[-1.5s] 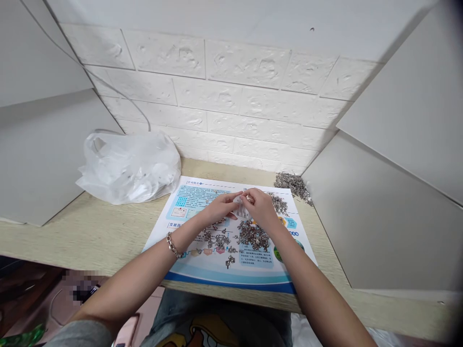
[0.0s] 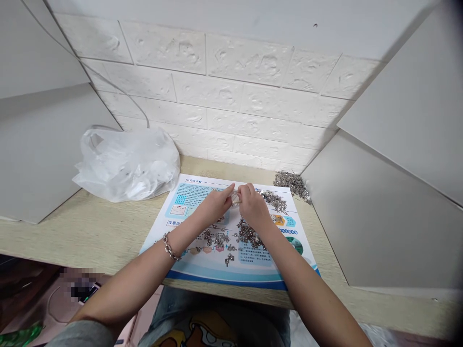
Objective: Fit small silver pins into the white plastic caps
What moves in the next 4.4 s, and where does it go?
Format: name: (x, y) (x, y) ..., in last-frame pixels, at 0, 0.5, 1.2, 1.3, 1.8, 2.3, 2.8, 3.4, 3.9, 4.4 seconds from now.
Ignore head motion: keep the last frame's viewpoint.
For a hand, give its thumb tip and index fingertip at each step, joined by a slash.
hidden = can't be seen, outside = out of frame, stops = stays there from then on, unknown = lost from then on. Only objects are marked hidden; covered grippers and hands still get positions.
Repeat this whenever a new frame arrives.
round white plastic cap: (235, 198) (234, 196) (238, 197) (238, 197) (236, 198) (228, 190) (231, 197) (228, 192) (227, 193) (234, 203)
thin wooden stick: hidden (246, 198) (246, 207) (246, 206) (261, 193) (254, 203) (250, 200) (246, 197) hidden hidden
left hand: (228, 200)/(234, 185) (233, 197)/(238, 196) (235, 196)/(238, 187) (233, 196)/(236, 187) (237, 194)/(240, 191) (237, 190)/(239, 192) (234, 192)/(236, 192) (235, 193)/(238, 185) (231, 186)/(233, 186) (238, 215)/(242, 190)
right hand: (242, 195)/(238, 197) (239, 194)/(235, 192) (244, 194)/(242, 194) (245, 193)/(242, 193) (244, 190)/(242, 187) (254, 184)/(243, 185) (245, 195)/(237, 191) (243, 198)/(238, 192) (240, 193)/(240, 203) (240, 194)/(242, 205)

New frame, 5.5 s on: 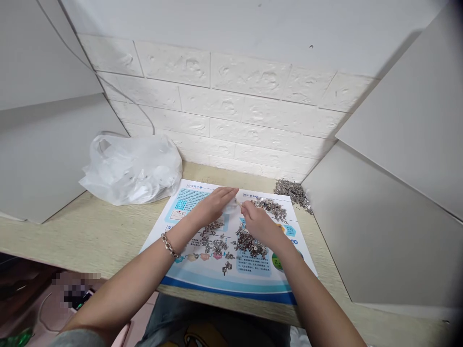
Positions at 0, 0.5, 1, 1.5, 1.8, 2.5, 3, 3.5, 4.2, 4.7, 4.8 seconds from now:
round white plastic cap: (231, 205) (231, 207) (236, 207) (231, 205) (233, 206) (237, 207) (237, 205) (235, 208) (213, 186) stops
thin wooden stick: (239, 204) (244, 199) (252, 196) (251, 203) (249, 205) (251, 205) (251, 205) (256, 204) (237, 222) (229, 236) (230, 233)
left hand: (216, 206)/(239, 191) (236, 206)/(240, 198) (237, 207)/(242, 204) (232, 207)/(233, 191) (235, 210)/(238, 193) (233, 210)/(243, 195) (235, 211)/(241, 195) (236, 212)/(242, 196) (214, 182)/(216, 174) (217, 184)/(219, 177) (216, 183)/(219, 178)
right hand: (246, 204)/(246, 211) (244, 202)/(239, 195) (255, 195)/(249, 191) (239, 199)/(243, 200) (241, 200)/(242, 200) (244, 200)/(245, 200) (245, 199)/(246, 199) (245, 202)/(250, 200) (232, 222)/(233, 219) (228, 234)/(228, 237) (229, 231)/(229, 235)

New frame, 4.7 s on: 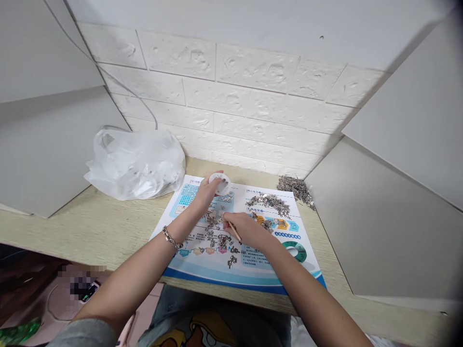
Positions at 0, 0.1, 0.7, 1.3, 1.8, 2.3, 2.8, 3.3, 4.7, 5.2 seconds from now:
round white plastic cap: (220, 183) (219, 183) (234, 198) (235, 197) (237, 198) (246, 203) (246, 204) stops
thin wooden stick: (234, 230) (235, 228) (269, 203) (266, 206) (264, 205) (268, 204) (261, 207) stops
left hand: (221, 179)/(223, 173) (221, 179)/(223, 173) (235, 193)/(244, 192) (235, 192)/(244, 191) (235, 190)/(241, 188) (253, 205)/(249, 189) (257, 220)/(248, 188) (257, 223)/(250, 189) (252, 223)/(250, 193) (246, 223)/(250, 195)
right hand: (233, 229)/(233, 232) (234, 226)/(234, 229) (253, 194)/(262, 198) (253, 195)/(261, 200) (254, 195)/(259, 200) (255, 194)/(262, 199) (253, 196)/(256, 200) (253, 197)/(255, 205) (251, 198)/(255, 199) (253, 197)/(254, 201)

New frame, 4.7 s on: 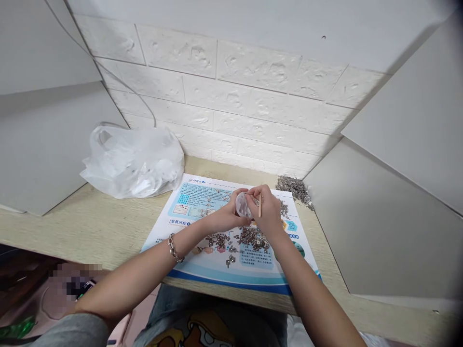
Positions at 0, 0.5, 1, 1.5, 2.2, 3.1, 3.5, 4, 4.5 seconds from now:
thin wooden stick: (260, 204) (257, 206) (253, 207) (268, 195) (265, 187) (250, 192) (250, 193) hidden hidden
left hand: (251, 223)/(249, 192) (245, 223)/(249, 194) (247, 224)/(250, 192) (248, 217)/(249, 195) (246, 210)/(248, 194) (250, 207)/(246, 191) (250, 207)/(247, 193) (251, 211)/(245, 195) (248, 217)/(250, 194)
right hand: (250, 197)/(254, 198) (253, 197)/(253, 200) (250, 197)/(251, 203) (255, 190)/(259, 191) (256, 176)/(248, 195) (244, 192)/(244, 196) (245, 193)/(244, 196) (245, 197)/(247, 202) (249, 195)/(251, 200)

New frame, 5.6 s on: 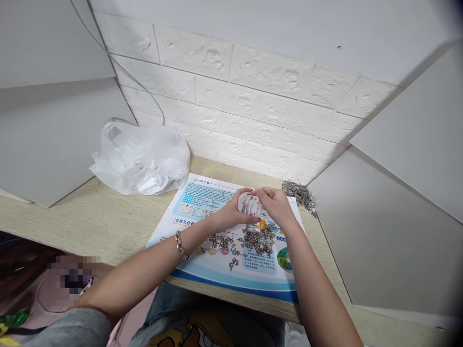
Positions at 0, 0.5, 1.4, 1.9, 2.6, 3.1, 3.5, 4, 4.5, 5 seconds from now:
round white plastic cap: (250, 205) (249, 208) (248, 209) (248, 209) (253, 207) (252, 204) (250, 203) (249, 200) (245, 195) (246, 199)
thin wooden stick: hidden (271, 190) (268, 192) (266, 194) (283, 192) (270, 189) (271, 190) (285, 203) (276, 199) (276, 196)
left hand: (259, 223)/(253, 192) (262, 220)/(254, 200) (262, 222)/(256, 199) (263, 222)/(256, 200) (262, 217)/(256, 195) (257, 224)/(248, 180) (253, 223)/(251, 177) (254, 217)/(245, 174) (254, 212)/(238, 171) (254, 214)/(243, 171)
right hand: (257, 188)/(255, 197) (259, 180)/(256, 198) (256, 182)/(253, 199) (254, 184)/(252, 200) (283, 178)/(267, 191) (256, 190)/(256, 183) (256, 188)/(255, 180) (276, 186)/(262, 191) (260, 187)/(263, 189) (258, 189)/(261, 189)

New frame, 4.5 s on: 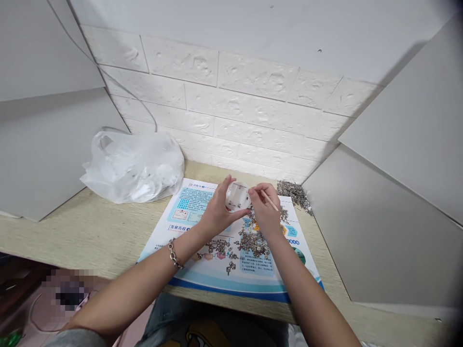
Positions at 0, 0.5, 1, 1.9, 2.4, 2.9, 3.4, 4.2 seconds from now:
round white plastic cap: (238, 198) (241, 201) (246, 212) (245, 216) (248, 214) (245, 215) (246, 200) (255, 192)
thin wooden stick: (269, 200) (270, 198) (267, 193) (254, 199) (264, 193) (251, 200) (269, 184) hidden
left hand: (249, 215)/(230, 174) (248, 217)/(236, 174) (254, 236)/(251, 190) (254, 231)/(256, 208) (257, 231)/(262, 205) (254, 232)/(255, 197) (248, 217)/(243, 179) (231, 225)/(232, 226)
right hand: (253, 189)/(256, 191) (251, 191)/(255, 191) (253, 189)/(252, 202) (241, 196)/(248, 208) (249, 190)/(253, 205) (239, 197)/(241, 209) (264, 181)/(259, 185) (263, 187)/(266, 184)

